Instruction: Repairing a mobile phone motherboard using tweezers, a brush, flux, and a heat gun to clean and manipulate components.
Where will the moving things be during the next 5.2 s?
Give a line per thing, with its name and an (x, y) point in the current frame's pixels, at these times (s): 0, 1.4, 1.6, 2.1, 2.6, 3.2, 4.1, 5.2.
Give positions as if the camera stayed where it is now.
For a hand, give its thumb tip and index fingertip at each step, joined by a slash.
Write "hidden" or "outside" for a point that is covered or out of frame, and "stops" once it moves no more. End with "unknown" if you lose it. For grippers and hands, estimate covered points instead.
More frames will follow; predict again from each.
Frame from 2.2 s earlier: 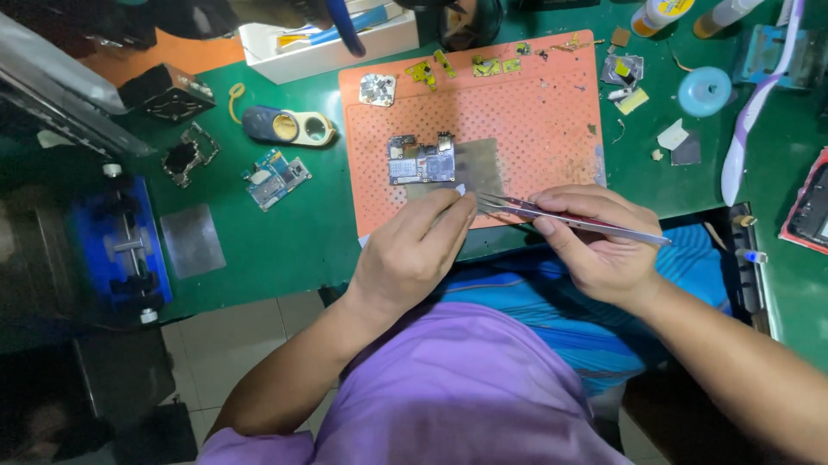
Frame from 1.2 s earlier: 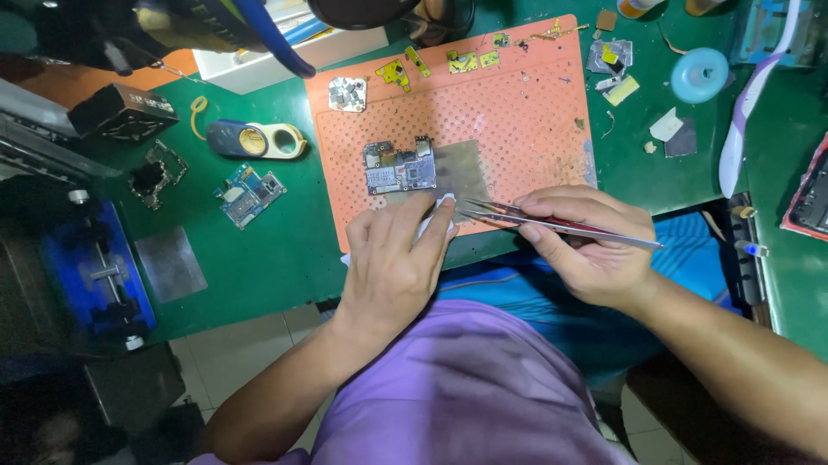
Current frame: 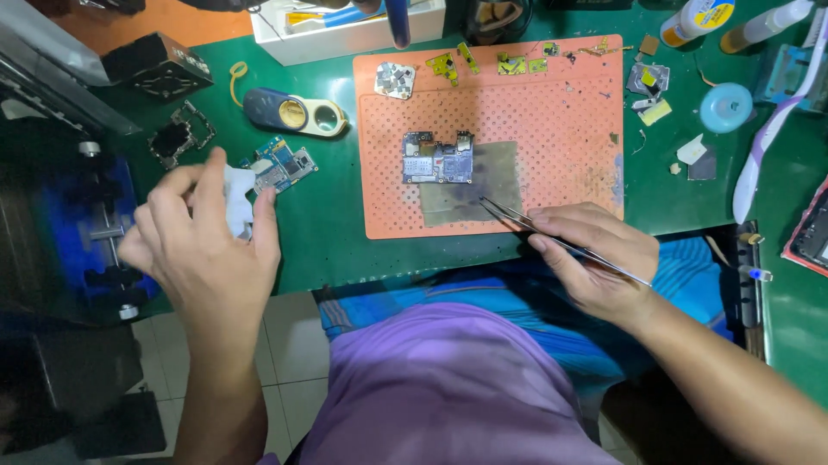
metal tweezers: (564, 243) (565, 240) (564, 239) (568, 244) (583, 239) (599, 220) (592, 213) (597, 209)
white wiping cloth: (238, 200) (208, 229) (208, 229) (208, 229) (208, 229) (208, 229) (208, 229) (243, 355)
phone motherboard: (437, 161) (434, 165) (435, 165) (433, 168) (449, 181) (456, 180) (465, 176) (456, 179)
left hand: (272, 191)/(219, 157) (429, 180)/(447, 149) (429, 196)/(447, 145) (419, 197)/(442, 137) (434, 203)/(467, 136) (445, 206)/(477, 123) (461, 192)/(467, 180) (288, 254)/(255, 267)
right hand: (532, 237)/(538, 225) (536, 240)/(541, 224) (537, 237)/(540, 226) (542, 244)/(544, 234) (561, 240)/(562, 226) (575, 228)/(580, 212) (562, 220)/(570, 210) (567, 219)/(571, 199)

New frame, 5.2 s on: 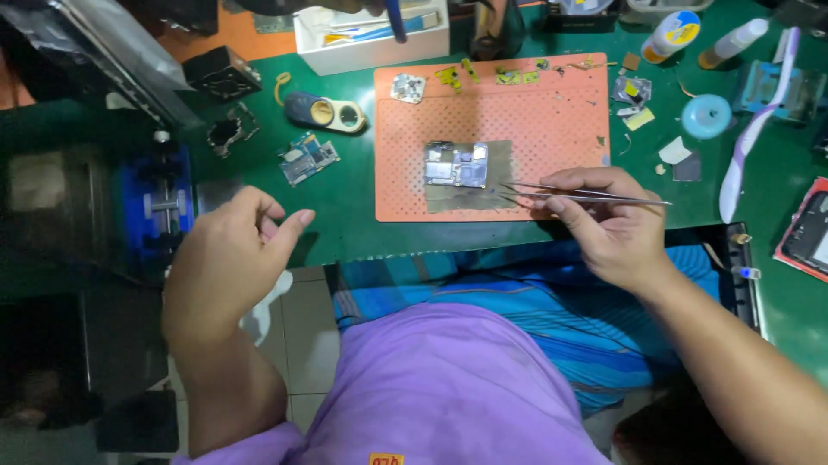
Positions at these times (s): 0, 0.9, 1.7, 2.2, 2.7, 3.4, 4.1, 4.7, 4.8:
metal tweezers: (582, 195) (584, 197) (591, 201) (576, 196) (579, 200) (582, 206) (585, 210) stops
white wiping cloth: (263, 310) (410, 279) (441, 271) (464, 264) stops
small amber flux bottle: (732, 44) (732, 44) (732, 44) (753, 87) (778, 137) (436, 182) (429, 191) (438, 194) (438, 196)
left hand: (310, 220)/(281, 229) (415, 296)/(415, 268) (604, 284)/(587, 268) unknown
right hand: (556, 204)/(559, 186) (557, 200)/(566, 185) (552, 210)/(559, 190) (557, 198)/(556, 189) (550, 215)/(556, 226) (553, 210)/(561, 198) (551, 220)/(559, 202) stops

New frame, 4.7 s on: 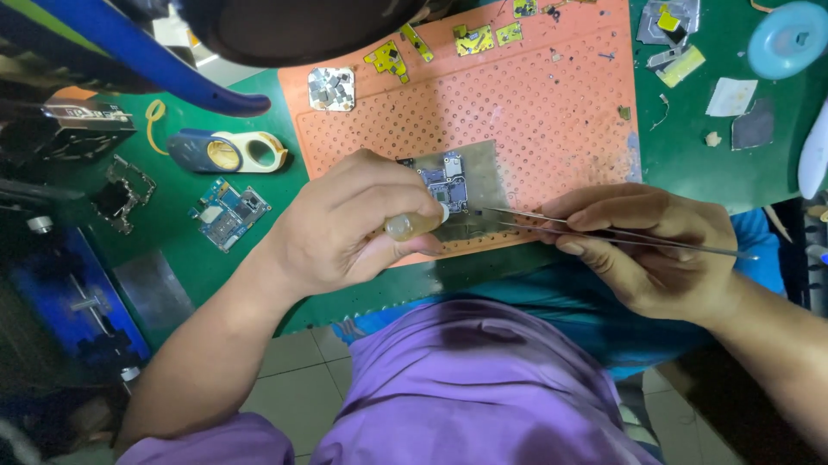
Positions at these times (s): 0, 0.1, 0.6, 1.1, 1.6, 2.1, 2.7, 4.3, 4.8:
metal tweezers: (618, 236) (620, 236) (619, 236) (620, 236) (620, 237) (622, 228) (612, 227) (635, 193) (641, 181)
small amber flux bottle: (414, 223) (415, 225) (414, 227) (415, 228) (416, 229) (391, 219) hidden outside outside
left hand: (437, 235)/(433, 211) (440, 234)/(436, 213) (441, 244)/(436, 212) (441, 237)/(438, 212) (445, 240)/(440, 215) (416, 248)/(393, 211) outside unknown
right hand: (566, 248)/(580, 226) (567, 250)/(579, 226) (562, 252)/(577, 227) (562, 250)/(578, 225) (561, 249)/(576, 228) (574, 243)/(580, 218) (568, 242)/(577, 230) (578, 207)/(569, 183) (601, 190)/(616, 156)

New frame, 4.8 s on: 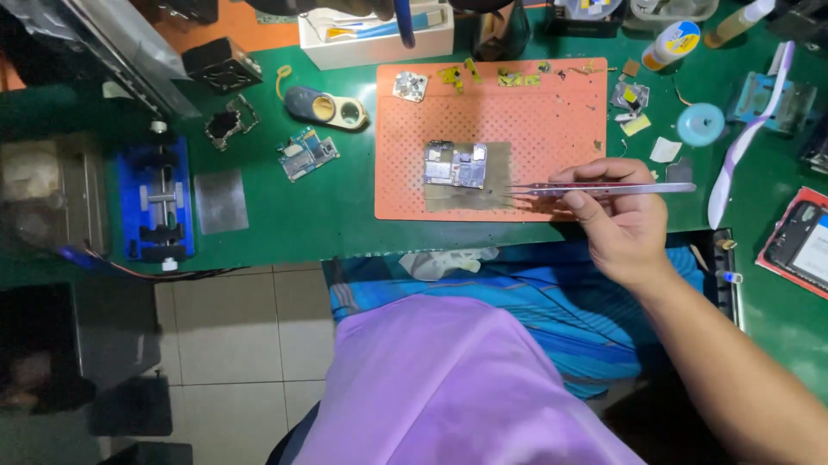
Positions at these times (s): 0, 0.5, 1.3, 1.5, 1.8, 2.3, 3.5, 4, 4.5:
metal tweezers: (600, 189) (605, 201) (582, 208) (582, 210) (580, 208) (576, 205) (567, 190) stops
teal heat gun with black hose: hidden hidden (307, 60) (310, 65) (308, 71) (275, 58) (410, 111) hidden hidden
right hand: (574, 191)/(586, 169) (568, 208)/(603, 190) (549, 217)/(571, 197) (549, 219)/(569, 198) (549, 213)/(569, 198) (551, 209)/(571, 196) (544, 199)/(562, 182) stops

